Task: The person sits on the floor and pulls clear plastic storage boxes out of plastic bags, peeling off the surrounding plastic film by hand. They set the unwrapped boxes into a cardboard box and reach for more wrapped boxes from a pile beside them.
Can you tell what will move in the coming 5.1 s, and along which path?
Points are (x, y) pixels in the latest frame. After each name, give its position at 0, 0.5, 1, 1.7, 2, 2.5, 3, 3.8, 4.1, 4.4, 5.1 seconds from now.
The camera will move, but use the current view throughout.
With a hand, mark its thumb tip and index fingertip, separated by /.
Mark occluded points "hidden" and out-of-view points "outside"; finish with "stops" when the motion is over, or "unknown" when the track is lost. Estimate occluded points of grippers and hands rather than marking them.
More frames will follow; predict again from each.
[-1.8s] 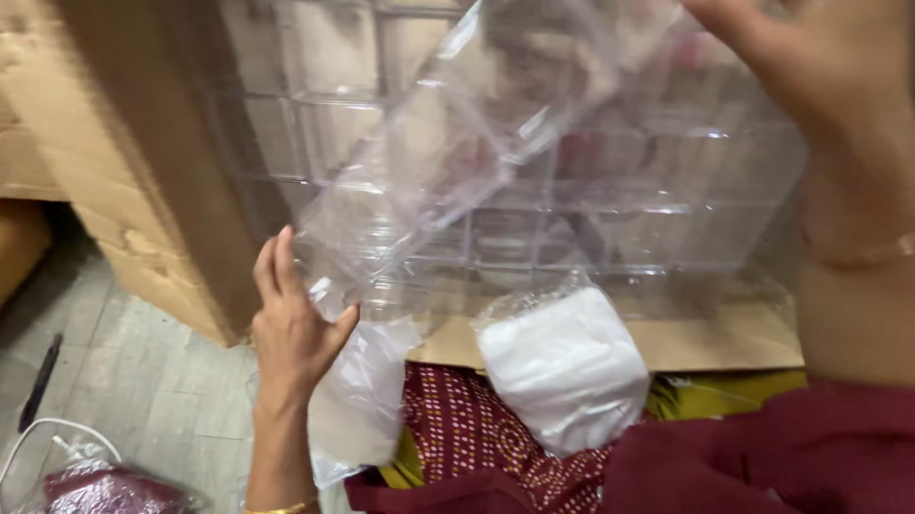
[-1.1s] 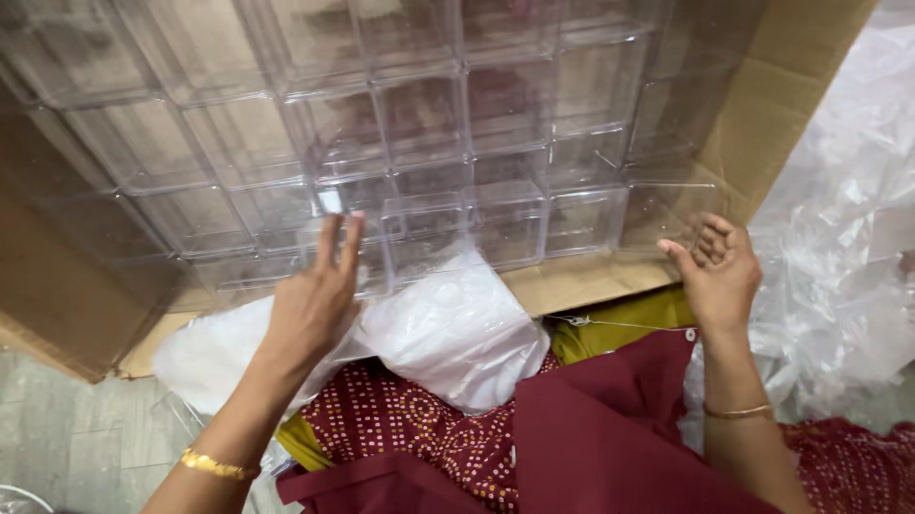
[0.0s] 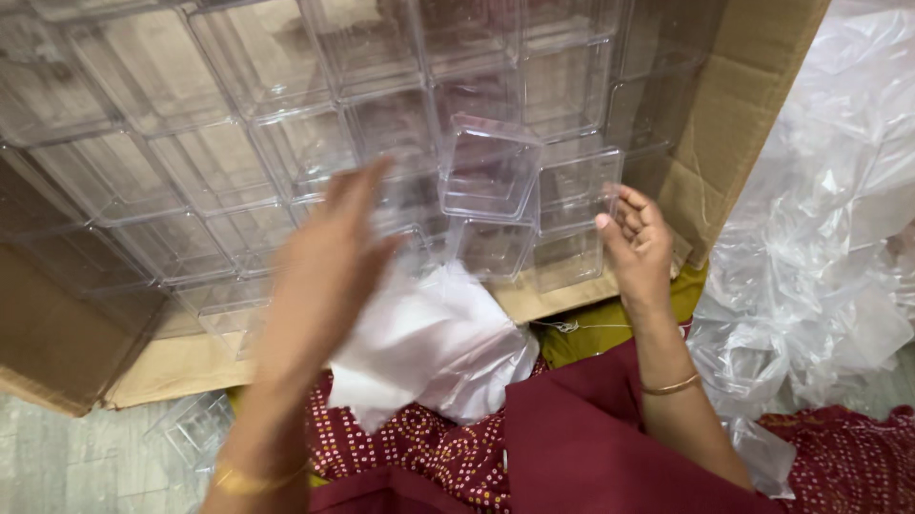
clear plastic box: (490, 171) (490, 171) (490, 171) (490, 171) (490, 171) (490, 171) (532, 174) (561, 343) (573, 419) (740, 285) (615, 268)
clear plastic box: (579, 186) (562, 197) (568, 184) stops
clear plastic box: (236, 314) (245, 305) (377, 183) (369, 193) stops
thin clear plastic bag: hidden hidden hidden (487, 299) (487, 306) (483, 260) (524, 250) (561, 322) (576, 383) (765, 279) (640, 272)
loose bunch of translucent bags: (372, 343) (291, 380) (384, 306) (377, 319) stops
left hand: (397, 251)/(381, 170) (240, 322)/(216, 290) (372, 173)/(337, 133) (506, 217)/(514, 212) (515, 229)/(521, 242) (452, 177)/(428, 185) (470, 169)/(473, 144) (562, 158)/(564, 153) (567, 225)/(566, 216) (585, 258)/(592, 240) (575, 239)/(579, 194)
right hand: (596, 220)/(614, 188) (583, 224)/(604, 185) (598, 228)/(617, 191) (537, 237)/(530, 229) (557, 229)/(544, 225) (563, 159)/(566, 149) (626, 158)/(628, 145) (620, 272)/(553, 242) (653, 386)/(575, 292) (767, 325)/(792, 259) (601, 325)/(644, 273)

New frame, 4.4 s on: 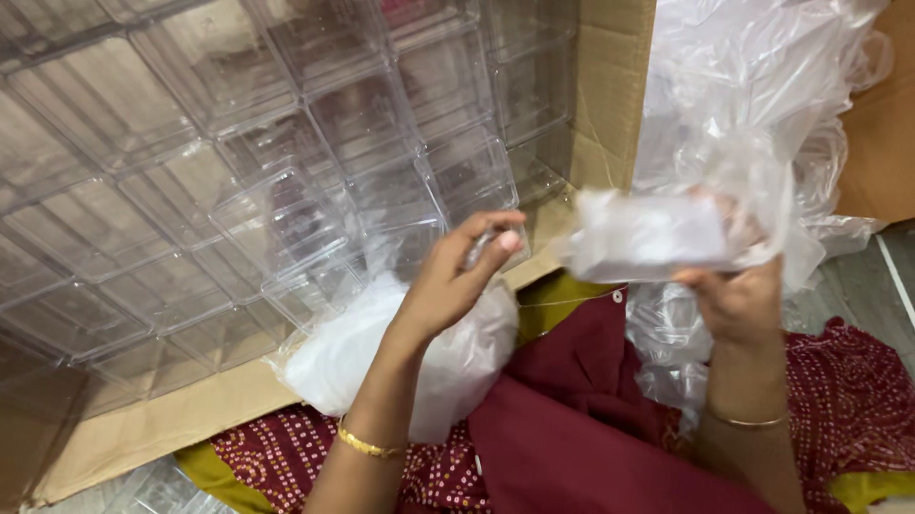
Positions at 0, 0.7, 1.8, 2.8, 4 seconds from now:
clear plastic box: (650, 238) (533, 245) (513, 264) (538, 283) hidden
thin clear plastic bag: (672, 228) (558, 244) (542, 265) (563, 281) (698, 76)
left hand: (506, 242)/(514, 222) (479, 227)/(486, 181) (519, 284)/(484, 179) (558, 357)/(543, 235) (451, 244)/(437, 198)
right hand: (680, 271)/(693, 204) (539, 302)/(565, 245) (564, 326)/(554, 232) (663, 284)/(551, 268) (636, 125)/(656, 107)

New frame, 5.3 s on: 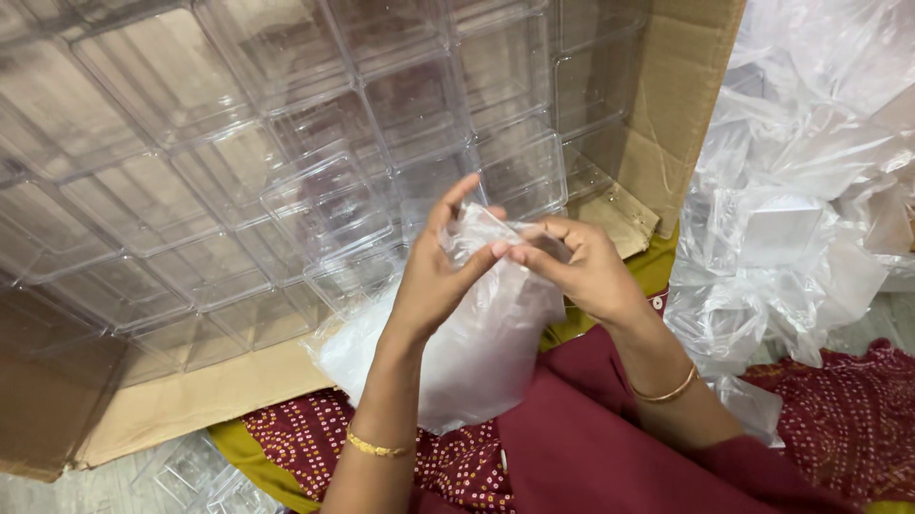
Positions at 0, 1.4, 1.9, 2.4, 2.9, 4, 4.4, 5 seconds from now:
clear plastic box: (520, 174) (520, 174) (525, 167) (545, 234) (564, 364) hidden hidden hidden
thin clear plastic bag: (493, 293) (544, 339) (568, 108) (616, 191) (557, 341) hidden hidden hidden
thin clear plastic bag: hidden hidden hidden hidden hidden (514, 307) (504, 294) (417, 316)
left hand: (497, 239)/(479, 185) (471, 212)/(463, 227) (466, 153)/(456, 134) (490, 203)/(505, 197) (537, 194)/(538, 188) (495, 223)/(503, 201) (479, 228)/(475, 228) (305, 241)/(332, 249)
right hand: (519, 255)/(513, 244) (597, 193)/(573, 226) (565, 147)/(575, 106) (608, 211)/(598, 195) (591, 256)/(543, 255) (549, 246)/(543, 222) (526, 240)/(523, 233) (501, 197)/(477, 222)

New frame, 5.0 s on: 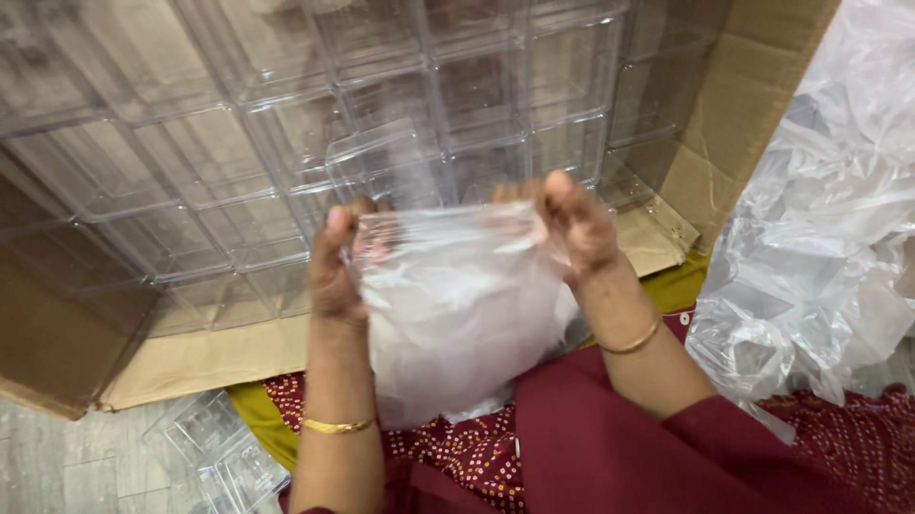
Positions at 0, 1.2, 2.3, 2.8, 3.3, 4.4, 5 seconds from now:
clear plastic box: (383, 171) (595, 237) hidden hidden hidden hidden hidden
clear plastic box: hidden hidden (581, 230) (581, 230) (581, 230) (648, 304) (605, 366)
thin clear plastic bag: (457, 300) (604, 288) hidden hidden hidden hidden hidden
thin clear plastic bag: hidden hidden (557, 296) (546, 292) (548, 311) (620, 329) (599, 344)
left hand: (357, 213)/(380, 225) (538, 181)/(534, 176) (569, 178)/(596, 200) (573, 219)/(580, 211) (525, 226)/(530, 249) (597, 262)/(605, 255) (611, 227)/(610, 220)
right hand: (557, 192)/(528, 215) (642, 198)/(617, 183) (596, 254)/(587, 202) (590, 240)/(589, 232) (613, 289)/(605, 288) (696, 269)/(693, 260) (677, 318)/(642, 287)

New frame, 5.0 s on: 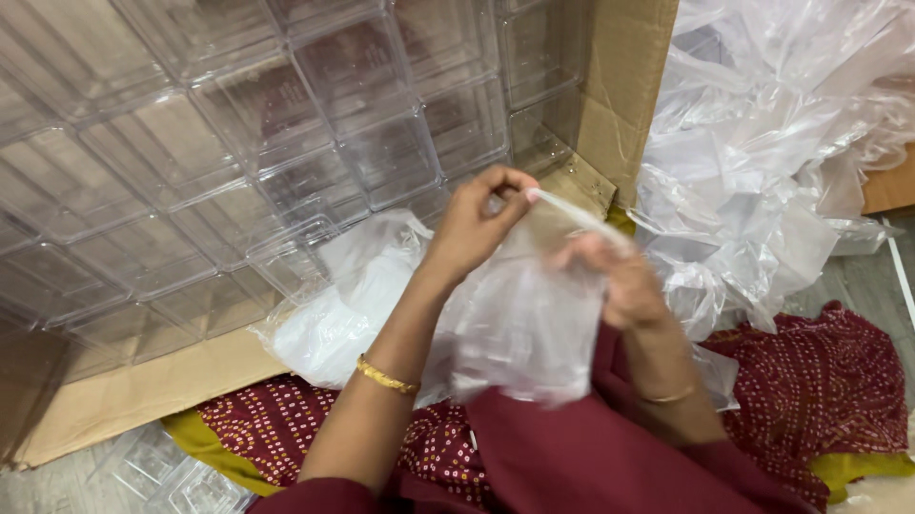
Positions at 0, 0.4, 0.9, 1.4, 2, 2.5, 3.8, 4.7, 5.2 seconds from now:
clear plastic box: (536, 336) (747, 129) hidden hidden hidden hidden hidden hidden hidden
clear plastic box: (461, 199) (461, 199) (461, 199) (461, 199) (461, 199) (461, 199) (482, 299) hidden hidden
thin clear plastic bag: (532, 314) (748, 136) hidden hidden hidden hidden hidden hidden hidden
thin clear plastic bag: hidden (467, 262) (459, 278) (458, 280) (453, 289) (471, 313) (484, 279) hidden hidden
thin clear plastic bag: hidden hidden hidden hidden hidden hidden hidden (461, 266) (421, 264)
left hand: (528, 194)/(529, 185) (453, 194)/(452, 160) (450, 188)/(472, 164) (432, 211)/(447, 185) (444, 233)/(450, 219) (411, 263)/(416, 276) (441, 137)/(445, 135) (437, 217)/(477, 228) (399, 235)/(397, 204)
right hand: (600, 277)/(568, 250) (805, 169)/(781, 167) (485, 233)/(485, 184) (482, 226)/(473, 212) (467, 231)/(462, 224) (521, 286)/(500, 288) (505, 204)/(460, 213) (502, 216)/(495, 194) (416, 236)/(418, 225)

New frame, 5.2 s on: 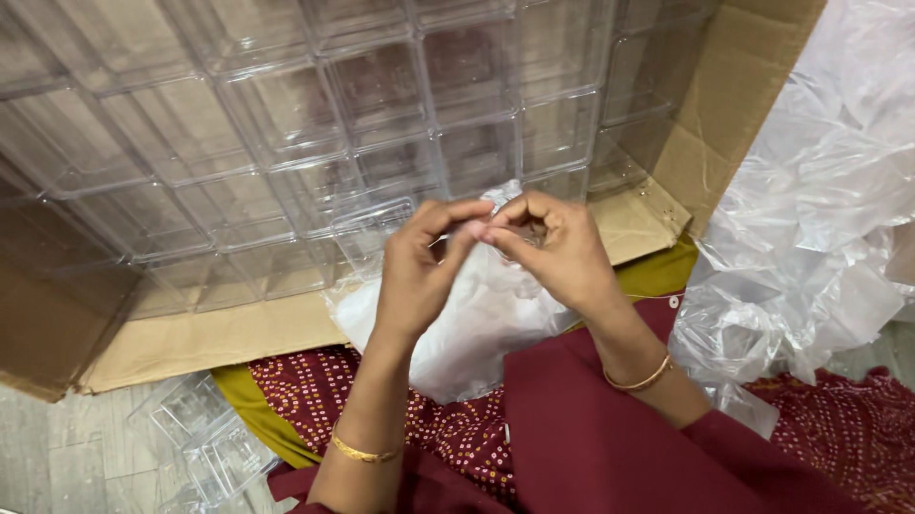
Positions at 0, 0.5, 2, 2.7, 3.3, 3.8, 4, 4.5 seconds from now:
clear plastic box: (372, 236) (372, 236) (387, 235) (421, 130) (887, 99) hidden hidden hidden
thin clear plastic bag: (493, 264) (467, 267) (392, 234) (430, 158) (879, 99) hidden hidden hidden
stack of white plastic bags: (450, 328) (450, 328) (450, 328) (450, 328) (450, 328) (450, 328) (468, 311) (452, 266)
left hand: (479, 233)/(481, 202) (441, 220)/(445, 216) (331, 214)/(319, 204) (352, 85)/(352, 102) (413, 131)/(416, 142) (458, 208)/(465, 204) (540, 265)/(529, 234) (477, 187)/(475, 188)
right hand: (492, 236)/(496, 226) (480, 238)/(467, 227) (427, 189)/(400, 175) (464, 67)/(460, 65) outside (590, 243)/(589, 217) (551, 271)/(545, 251) (496, 191)/(499, 191)

